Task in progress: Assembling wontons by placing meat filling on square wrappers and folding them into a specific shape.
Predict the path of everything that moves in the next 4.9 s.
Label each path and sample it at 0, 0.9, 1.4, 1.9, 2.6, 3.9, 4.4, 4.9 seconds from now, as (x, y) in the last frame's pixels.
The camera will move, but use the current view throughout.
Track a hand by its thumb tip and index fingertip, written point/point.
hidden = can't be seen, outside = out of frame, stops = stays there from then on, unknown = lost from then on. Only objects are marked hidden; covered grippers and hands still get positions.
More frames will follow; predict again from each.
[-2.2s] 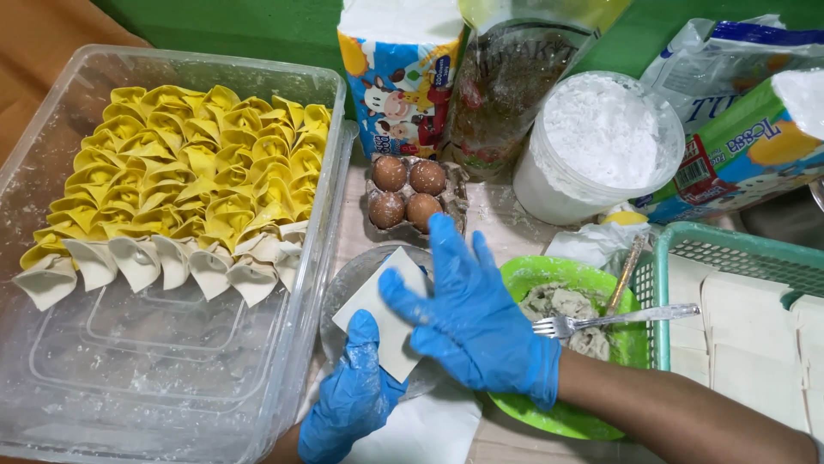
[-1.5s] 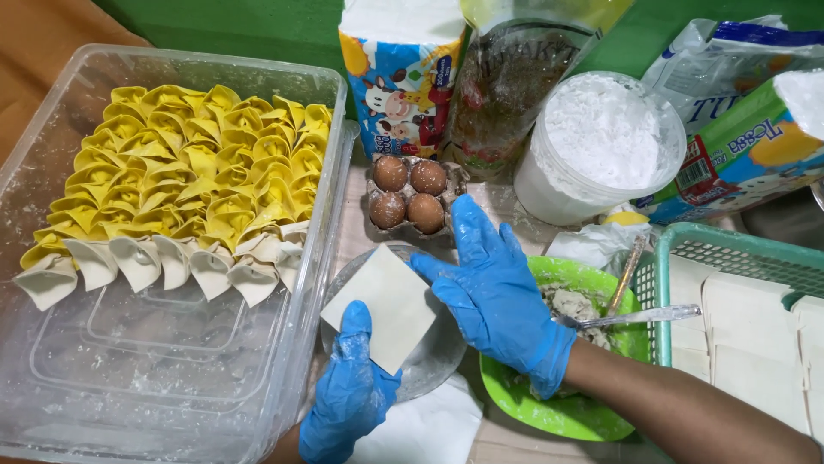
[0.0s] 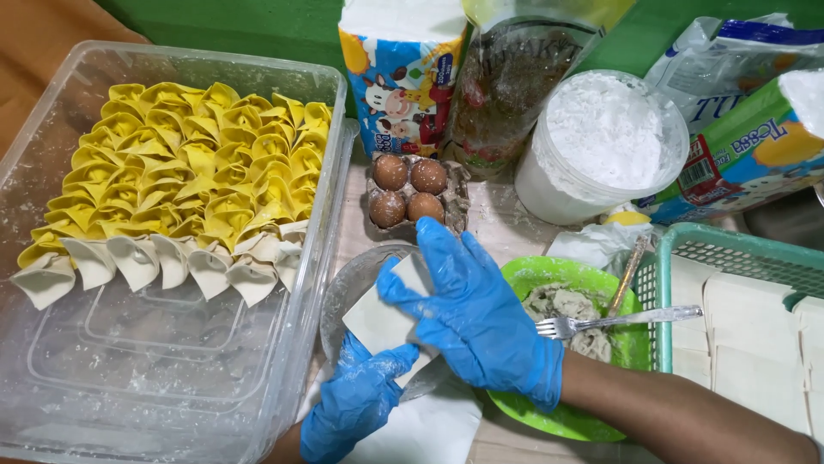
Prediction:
square white wonton wrapper: (390, 316) (394, 315) (403, 322) (403, 331) (385, 327) (382, 313) (393, 322) (375, 314)
left hand: (402, 351)/(387, 293) (409, 349)/(390, 293) (411, 351)/(418, 305) (436, 358)/(420, 285) (386, 359)/(356, 299) (349, 309)/(391, 302) (425, 380)/(369, 317) (344, 311)/(377, 298)
right hand: (419, 326)/(387, 282) (421, 342)/(383, 302) (415, 351)/(376, 302) (419, 351)/(381, 301) (409, 395)/(358, 354) (415, 323)/(395, 266) (411, 349)/(371, 306) (410, 338)/(381, 289)

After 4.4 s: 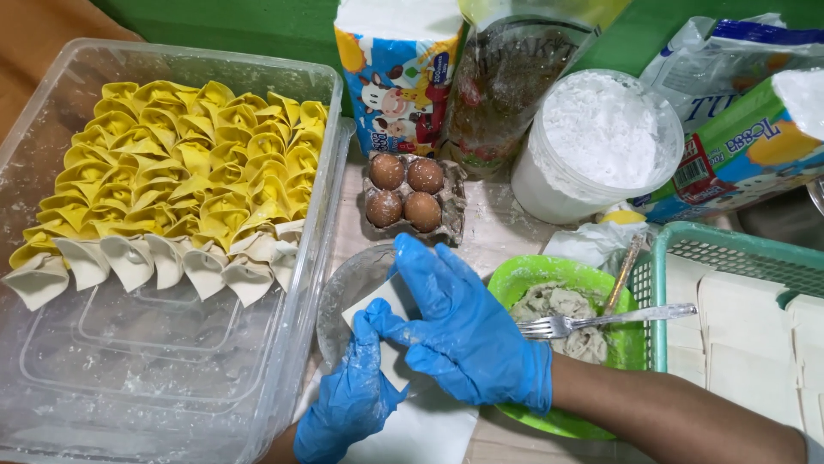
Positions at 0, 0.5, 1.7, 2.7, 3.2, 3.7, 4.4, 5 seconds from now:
square white wonton wrapper: (391, 322) (373, 315) (368, 311) (360, 305) (364, 310) (385, 321) (372, 309) (370, 318)
left hand: (423, 380)/(368, 317) (342, 312)/(375, 298) (332, 308)/(364, 274) (331, 300)/(355, 270) (323, 307)/(342, 265) (412, 370)/(366, 332) (323, 310)/(366, 285) (338, 313)/(378, 285)
right hand: (410, 350)/(369, 306) (409, 339)/(380, 290) (405, 366)/(366, 325) (421, 311)/(414, 247) (420, 337)/(380, 286) (402, 368)/(363, 315) (427, 321)/(388, 283) (407, 364)/(370, 323)

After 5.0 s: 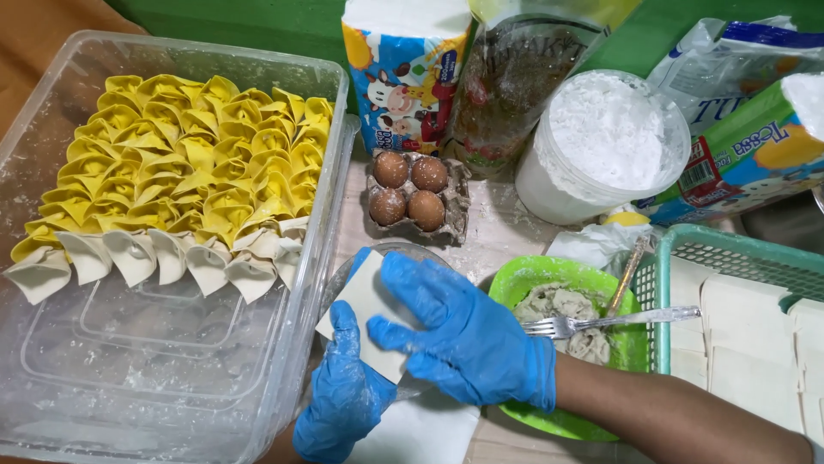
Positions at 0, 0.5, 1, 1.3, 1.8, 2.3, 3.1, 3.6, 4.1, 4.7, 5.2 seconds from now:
square white wonton wrapper: (372, 316) (390, 334) (393, 325) (382, 318) (364, 307) (370, 310) (369, 310) (407, 331) (401, 349) (401, 350) (396, 345)
left hand: (340, 310)/(380, 283) (402, 352)/(387, 318) (362, 311)/(392, 291) (346, 308)/(392, 289) (322, 309)/(364, 285) (331, 308)/(351, 268) (328, 310)/(375, 284) (422, 375)/(405, 336) outside/(377, 425) (385, 420)/(392, 390) (367, 312)/(405, 298)
right hand: (410, 362)/(374, 321) (409, 357)/(375, 307) (416, 323)/(393, 269) (416, 339)/(390, 285) (432, 301)/(434, 235) (430, 337)/(383, 310) (456, 288)/(432, 243) (438, 326)/(401, 282) (414, 370)/(373, 331) (409, 373)/(367, 328) (399, 396)/(356, 351)

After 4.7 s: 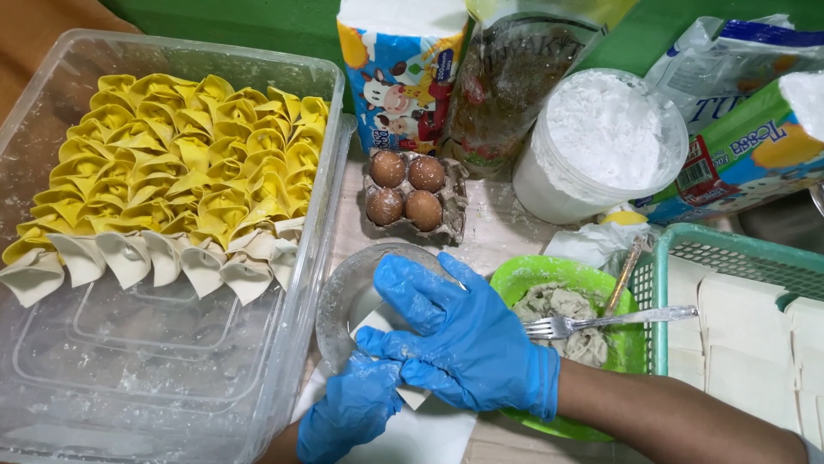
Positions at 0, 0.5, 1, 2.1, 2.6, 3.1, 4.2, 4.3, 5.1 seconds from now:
square white wonton wrapper: (397, 351) (391, 345) (376, 317) (382, 316) (397, 334) (388, 320) (452, 383) (448, 386) (452, 403)
silver metal fork: (612, 320) (612, 320) (612, 320) (612, 320) (612, 320) (612, 320) (634, 301) (630, 304) (654, 299)
left hand: (381, 420)/(388, 390) (362, 313)/(400, 298) (319, 305)/(357, 272) (357, 312)/(384, 289) (373, 313)/(397, 292) (367, 319)/(393, 289) (439, 360)/(452, 348) (441, 355)/(462, 352) (445, 350)/(471, 333)
right hand: (403, 375)/(361, 330) (393, 398)/(350, 352) (445, 327)/(413, 323) (410, 335)/(378, 289) (416, 308)/(388, 263) (468, 301)/(464, 230) (653, 301)/(635, 315) (643, 295)/(627, 319) (622, 269)/(648, 305)

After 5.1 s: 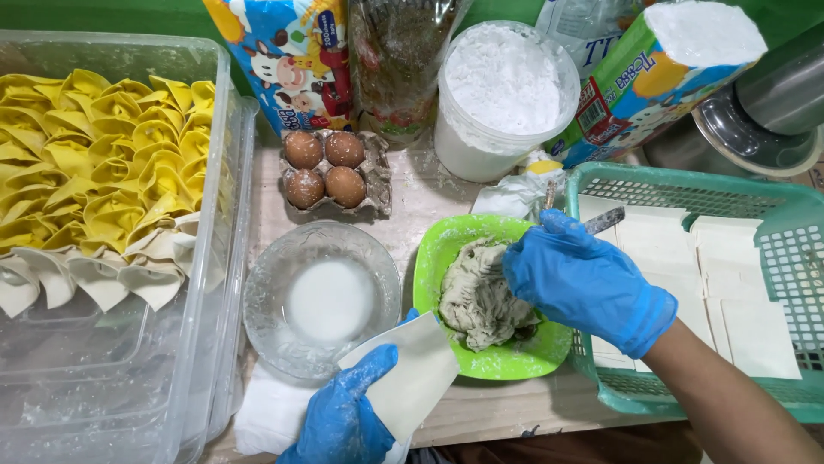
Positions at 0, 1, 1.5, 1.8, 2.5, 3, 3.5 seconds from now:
square white wonton wrapper: (402, 371) (402, 366) (403, 364) (399, 357) (352, 307) (356, 309) (347, 303)
silver metal fork: (566, 237) (563, 238) (541, 252) (525, 247) (388, 250) (401, 230) (401, 231)
left hand: (389, 323)/(412, 302) (378, 344)/(415, 330) (378, 343)/(407, 328) (371, 334)/(407, 319) (326, 292)/(353, 271) (348, 309)/(352, 292) (344, 294)/(342, 270)
right hand: (544, 217)/(571, 246) (513, 256)/(539, 272) (502, 266)/(518, 273) (495, 275)/(498, 284) (385, 282)/(409, 268) (365, 289)/(414, 272) (355, 283)/(425, 265)

